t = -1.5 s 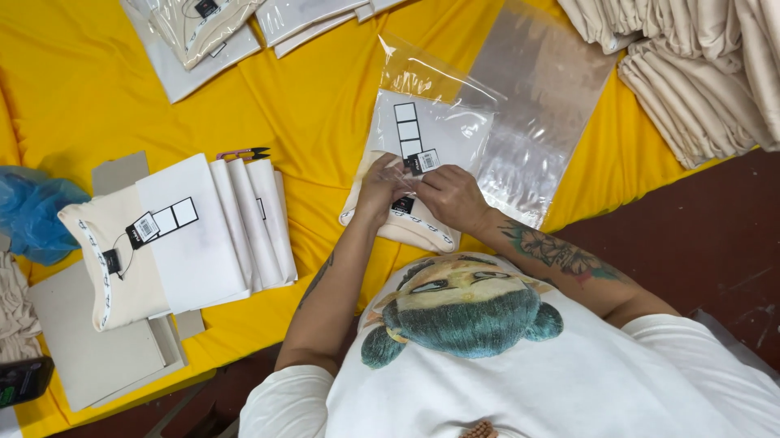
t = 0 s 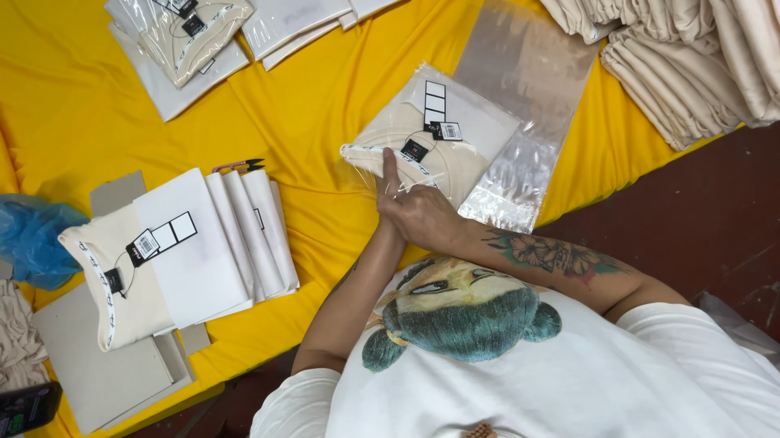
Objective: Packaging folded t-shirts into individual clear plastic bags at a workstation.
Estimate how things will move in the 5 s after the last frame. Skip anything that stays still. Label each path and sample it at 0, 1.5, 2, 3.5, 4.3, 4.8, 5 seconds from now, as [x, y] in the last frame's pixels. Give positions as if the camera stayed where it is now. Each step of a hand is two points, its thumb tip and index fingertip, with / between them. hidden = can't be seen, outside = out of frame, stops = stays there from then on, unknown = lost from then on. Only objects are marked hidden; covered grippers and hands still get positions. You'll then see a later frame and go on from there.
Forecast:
folded cream and white t-shirt: [434, 137] [402, 120] [399, 117] [399, 125] [400, 123] [405, 130] [423, 152]
clear plastic bag: [431, 144] [403, 131] [399, 132] [397, 140] [397, 139] [404, 144] [415, 164]
left hand: [387, 165]/[401, 155] [414, 202]/[421, 180] [446, 187]/[445, 174] [432, 193]/[430, 191] [430, 201]/[432, 198] [374, 214]/[374, 201] [352, 207]/[347, 189]
right hand: [388, 213]/[382, 209] [431, 212]/[434, 178] [455, 193]/[459, 170] [437, 190]/[443, 186] [440, 187]/[437, 183] [403, 196]/[400, 167] [405, 221]/[408, 197]

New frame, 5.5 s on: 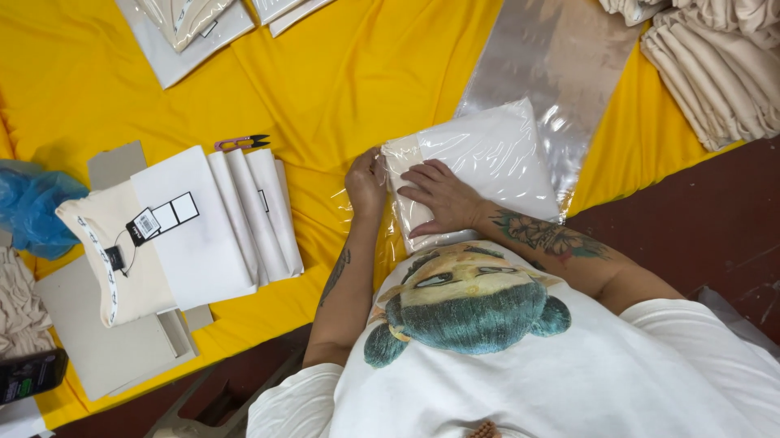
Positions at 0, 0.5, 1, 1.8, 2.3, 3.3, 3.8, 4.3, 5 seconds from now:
folded cream and white t-shirt: [469, 174] [471, 186] [485, 193] [483, 192] [485, 192] [484, 191] [484, 190] [484, 191] [461, 113]
clear plastic bag: [455, 178] [457, 187] [470, 193] [468, 191] [470, 192] [468, 191] [469, 191] [469, 191] [448, 123]
left hand: [381, 156]/[377, 150] [390, 152]/[383, 147] [411, 172]/[407, 169] [405, 181]/[404, 169] [406, 162]/[405, 156] [402, 158]/[403, 151] [418, 181]/[412, 156] [414, 166]/[415, 143] [411, 200]/[423, 189]
right hand: [406, 238]/[396, 191] [404, 198]/[400, 162] [421, 158]/[411, 138] [414, 153]/[407, 134] [423, 145]/[410, 135] [421, 151]/[408, 136] [425, 135]/[414, 118] [434, 125]/[439, 134] [461, 141]/[461, 117]

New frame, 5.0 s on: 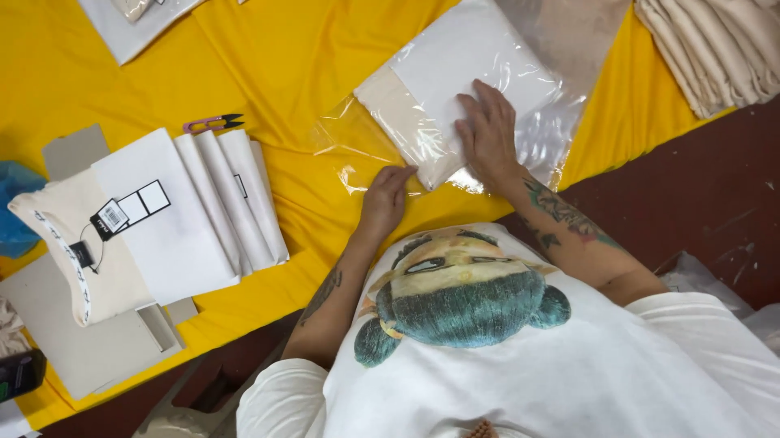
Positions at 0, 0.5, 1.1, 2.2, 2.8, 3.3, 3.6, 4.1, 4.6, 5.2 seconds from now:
folded cream and white t-shirt: [456, 92] [458, 91] [447, 89] [447, 93] [438, 92] [453, 99] [454, 109] [461, 109] stops
clear plastic bag: [442, 103] [444, 102] [434, 99] [436, 105] [428, 104] [443, 113] [444, 122] [449, 122] stops
left hand: [405, 186]/[417, 174] [432, 188]/[427, 182] [422, 191]/[422, 184] [433, 195]/[440, 176] [434, 181]/[456, 182] [434, 213]/[451, 201] [374, 181]/[374, 150] [381, 167]/[384, 139] [393, 161]/[390, 137] [378, 159]/[380, 138]
right hand: [457, 124]/[456, 97] [438, 182]/[430, 130] [427, 180]/[419, 130] [446, 131]/[436, 98] [489, 86]/[494, 52] [404, 153]/[396, 116] [406, 163]/[398, 128] [401, 170]/[400, 139] [403, 172]/[405, 145] [402, 172]/[406, 144]

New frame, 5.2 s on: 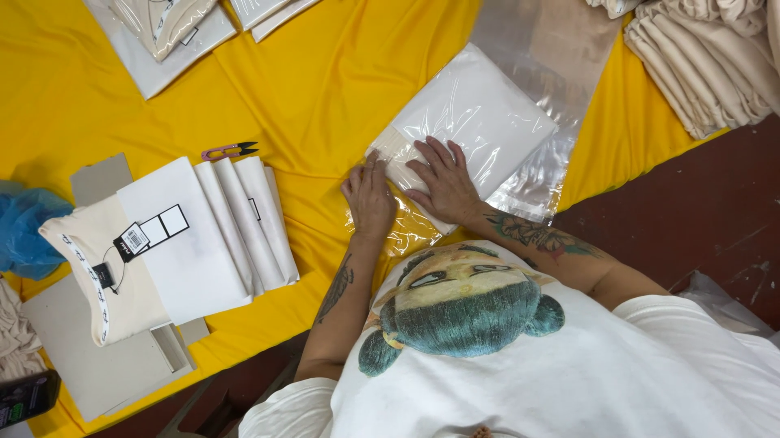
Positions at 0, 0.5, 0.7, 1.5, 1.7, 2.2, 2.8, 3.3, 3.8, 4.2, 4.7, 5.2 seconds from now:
folded cream and white t-shirt: [461, 136] [463, 135] [463, 133] [455, 171] [460, 182] [475, 188] [458, 120] [452, 113] [448, 109] [445, 110] [446, 105] [436, 100]
clear plastic bag: [450, 147] [450, 145] [450, 143] [440, 176] [444, 185] [458, 190] [443, 125] [439, 122] [435, 117] [433, 119] [435, 115] [425, 111]
left hand: [381, 180]/[384, 160] [382, 173]/[388, 147] [373, 168]/[378, 137] [391, 192]/[383, 189] [391, 198]/[388, 194] [403, 203]/[399, 201] [382, 183]/[388, 176] [415, 198]/[414, 189] [411, 204]/[410, 199] [381, 166]/[387, 156] [406, 161]/[401, 134] [426, 176]/[441, 160]
right hand: [404, 191]/[407, 165] [406, 191]/[409, 166] [406, 191]/[408, 164] [457, 166]/[478, 155] [442, 157]/[452, 125] [406, 146]/[415, 139] [383, 73]/[383, 55] [422, 198]/[427, 139] [418, 197]/[421, 145] [420, 194]/[432, 159] [456, 115]/[466, 81] [462, 97]/[482, 62]

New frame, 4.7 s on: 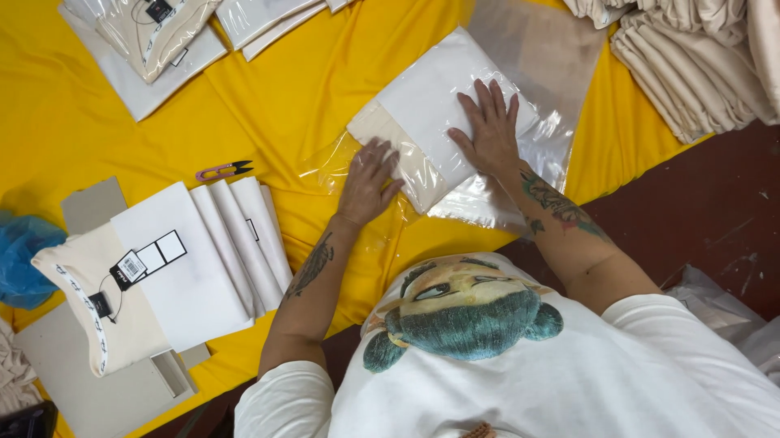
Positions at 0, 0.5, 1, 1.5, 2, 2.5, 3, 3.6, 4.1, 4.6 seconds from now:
folded cream and white t-shirt: [441, 119] [431, 115] [432, 116] [435, 123] [448, 120] [432, 75] [427, 72] [428, 90] [428, 89] [441, 87]
clear plastic bag: [430, 129] [421, 126] [422, 127] [422, 133] [439, 131] [427, 89] [424, 89] [421, 104] [422, 105] [435, 104]
left hand: [403, 175]/[397, 149] [424, 189]/[439, 174] [429, 208]/[450, 198] [393, 157]/[373, 128] [380, 206]/[373, 173] [359, 198]/[383, 181] [363, 175]/[374, 177] [370, 196]/[390, 180] [417, 186]/[431, 168] [448, 181]/[460, 165]
right hand: [451, 129]/[460, 94] [456, 111]/[475, 75] [469, 105]/[483, 79] [423, 216]/[416, 166] [437, 161]/[414, 151] [408, 77]/[405, 51] [459, 130]/[466, 128] [452, 178]/[459, 155] [433, 210]/[432, 208] [447, 224]/[445, 225]

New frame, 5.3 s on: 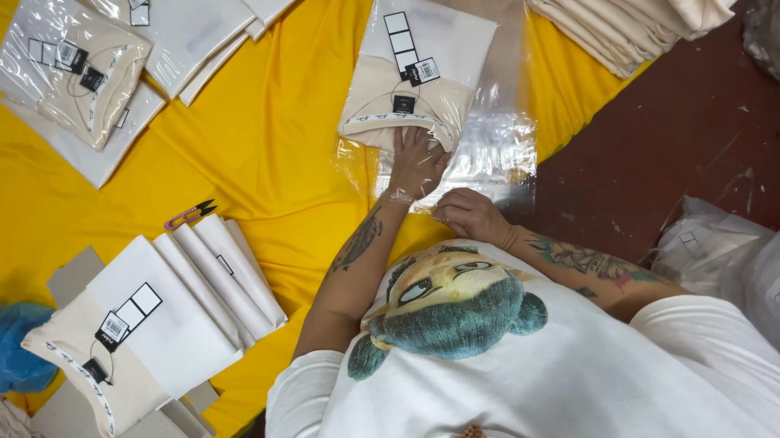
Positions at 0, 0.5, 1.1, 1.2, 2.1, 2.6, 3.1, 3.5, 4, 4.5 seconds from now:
folded cream and white t-shirt: [416, 75] [410, 71] [407, 74] [407, 72] [426, 112] [427, 114] [421, 123] [422, 122] [424, 124] [413, 128]
clear plastic bag: [412, 92] [407, 89] [406, 90] [406, 88] [418, 125] [417, 127] [411, 135] [412, 135] [414, 136] [402, 140]
left hand: [449, 155]/[449, 144] [451, 150]/[446, 133] [447, 150]/[450, 135] [446, 148]/[449, 137] [407, 163]/[397, 150] [379, 172]/[380, 150] [382, 172]/[389, 156] [367, 159]/[367, 138] [358, 151]/[362, 137] [338, 173]/[343, 158]
right hand: [436, 215]/[434, 217] [450, 155]/[450, 135] [453, 144]/[453, 129] [455, 141]/[454, 133] [434, 198]/[435, 196] [428, 161]/[424, 135] [416, 213]/[405, 162] [418, 220]/[402, 188] [417, 216]/[412, 189] [417, 217]/[402, 206]

